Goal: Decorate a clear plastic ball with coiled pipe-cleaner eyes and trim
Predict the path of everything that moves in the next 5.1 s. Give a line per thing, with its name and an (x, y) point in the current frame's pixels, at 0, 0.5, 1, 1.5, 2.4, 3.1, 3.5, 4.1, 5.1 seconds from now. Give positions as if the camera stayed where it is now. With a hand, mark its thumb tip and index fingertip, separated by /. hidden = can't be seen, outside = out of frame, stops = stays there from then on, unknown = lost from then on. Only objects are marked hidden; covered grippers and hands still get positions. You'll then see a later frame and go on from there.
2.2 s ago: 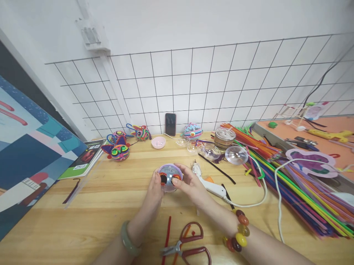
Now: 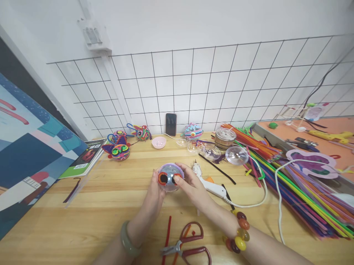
clear plastic ball with coiled eyes: (170, 177) (170, 174) (171, 171) (182, 161) (186, 157) (173, 170) (170, 172) (169, 171) (173, 173)
left hand: (156, 168)/(171, 166) (156, 167)/(172, 165) (172, 179)/(173, 166) (171, 175)/(172, 168) (155, 167)/(152, 169) (160, 176)/(160, 156) (171, 184)/(160, 156) (172, 181)/(156, 155) (176, 189)/(156, 156)
right hand: (175, 176)/(174, 165) (175, 177)/(175, 159) (171, 185)/(176, 159) (187, 166)/(182, 157) (185, 165)/(187, 150) (172, 187)/(179, 157) (174, 189)/(174, 161) (179, 181)/(177, 158) (174, 182)/(175, 162)

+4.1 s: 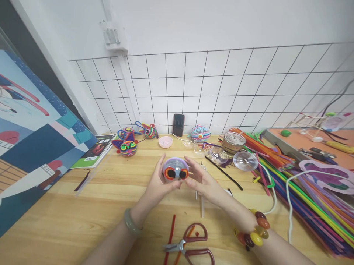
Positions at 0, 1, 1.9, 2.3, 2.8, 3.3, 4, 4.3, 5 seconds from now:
clear plastic ball with coiled eyes: (176, 170) (180, 172) (170, 142) (164, 171) (165, 167) stops
short red pipe cleaner: (170, 239) (170, 239) (170, 239) (170, 239) (170, 239) (176, 216) (183, 192) (191, 185) (199, 187)
left hand: (179, 180)/(164, 154) (183, 187)/(164, 154) (142, 156)/(137, 154) (143, 157)/(141, 158) (147, 159)/(143, 159) (143, 158)/(144, 160) (145, 159)/(139, 154) (154, 162)/(151, 159) (186, 191)/(186, 195)
right hand: (186, 180)/(184, 158) (182, 181)/(182, 162) (169, 147)/(170, 137) (158, 177)/(161, 162) (167, 179)/(168, 161) unknown

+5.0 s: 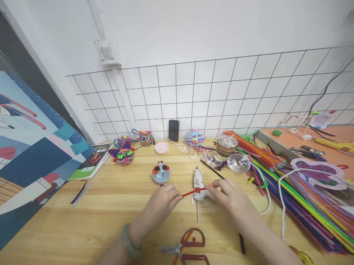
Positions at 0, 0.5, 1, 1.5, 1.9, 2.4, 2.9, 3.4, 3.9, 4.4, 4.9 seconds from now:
short red pipe cleaner: (194, 191) (192, 205) (204, 198) (186, 181) (179, 167) (140, 158) (139, 161) stops
orange pipe cleaner: (176, 259) (176, 259) (189, 238) (208, 235) (211, 216) (188, 204) (193, 197) (195, 199) (193, 197) (208, 222) (212, 225)
left hand: (181, 196)/(181, 201) (190, 206)/(189, 208) (186, 204)/(184, 206) (174, 191)/(174, 196) (171, 185)/(171, 192) (144, 167)/(144, 163) (179, 200)/(180, 201) (182, 201)/(183, 206) (186, 201)/(182, 204) (184, 196)/(180, 199) (189, 206)/(188, 211)
right hand: (214, 194)/(204, 187) (200, 208)/(194, 203) outside (193, 237)/(188, 241) (197, 224)/(186, 221) (197, 212)/(187, 203) (203, 202)/(196, 194) (201, 201)/(195, 193) (202, 203)/(192, 195) (199, 207)/(188, 197) (196, 205)/(188, 201)

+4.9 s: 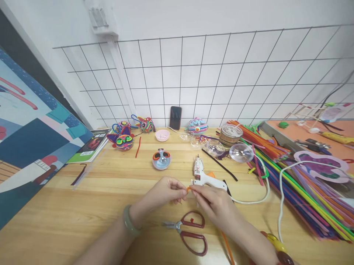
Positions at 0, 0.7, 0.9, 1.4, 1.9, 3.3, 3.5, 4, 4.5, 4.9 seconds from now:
orange pipe cleaner: (211, 211) (209, 216) (212, 214) (214, 216) (209, 222) (211, 220) (215, 219) (214, 221) (215, 220) (213, 222)
left hand: (190, 193)/(188, 197) (189, 186)/(188, 191) (190, 186)/(186, 197) (191, 190)/(186, 197) (190, 181)/(186, 190) (193, 185)/(189, 196) (187, 178)/(188, 194) (193, 191)/(188, 199) (192, 184)/(188, 196) (193, 196)/(189, 198)
right hand: (197, 192)/(189, 188) (196, 192)/(187, 187) (196, 191)/(189, 190) (196, 192)/(192, 194) (196, 193)/(189, 193) (197, 191)/(191, 194) (198, 191)/(192, 193) (196, 193)/(190, 197) (199, 190)/(194, 194) (197, 195)/(191, 198)

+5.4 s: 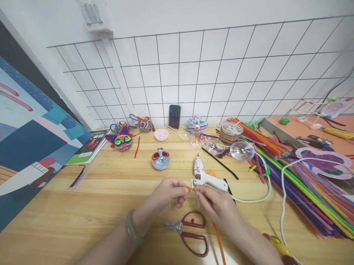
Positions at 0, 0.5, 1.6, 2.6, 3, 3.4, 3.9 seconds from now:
left hand: (192, 191)/(188, 193) (191, 190)/(186, 199) (194, 194)/(188, 204) (194, 193)/(187, 204) (193, 186)/(187, 197) (187, 177)/(189, 191) (193, 188)/(187, 199)

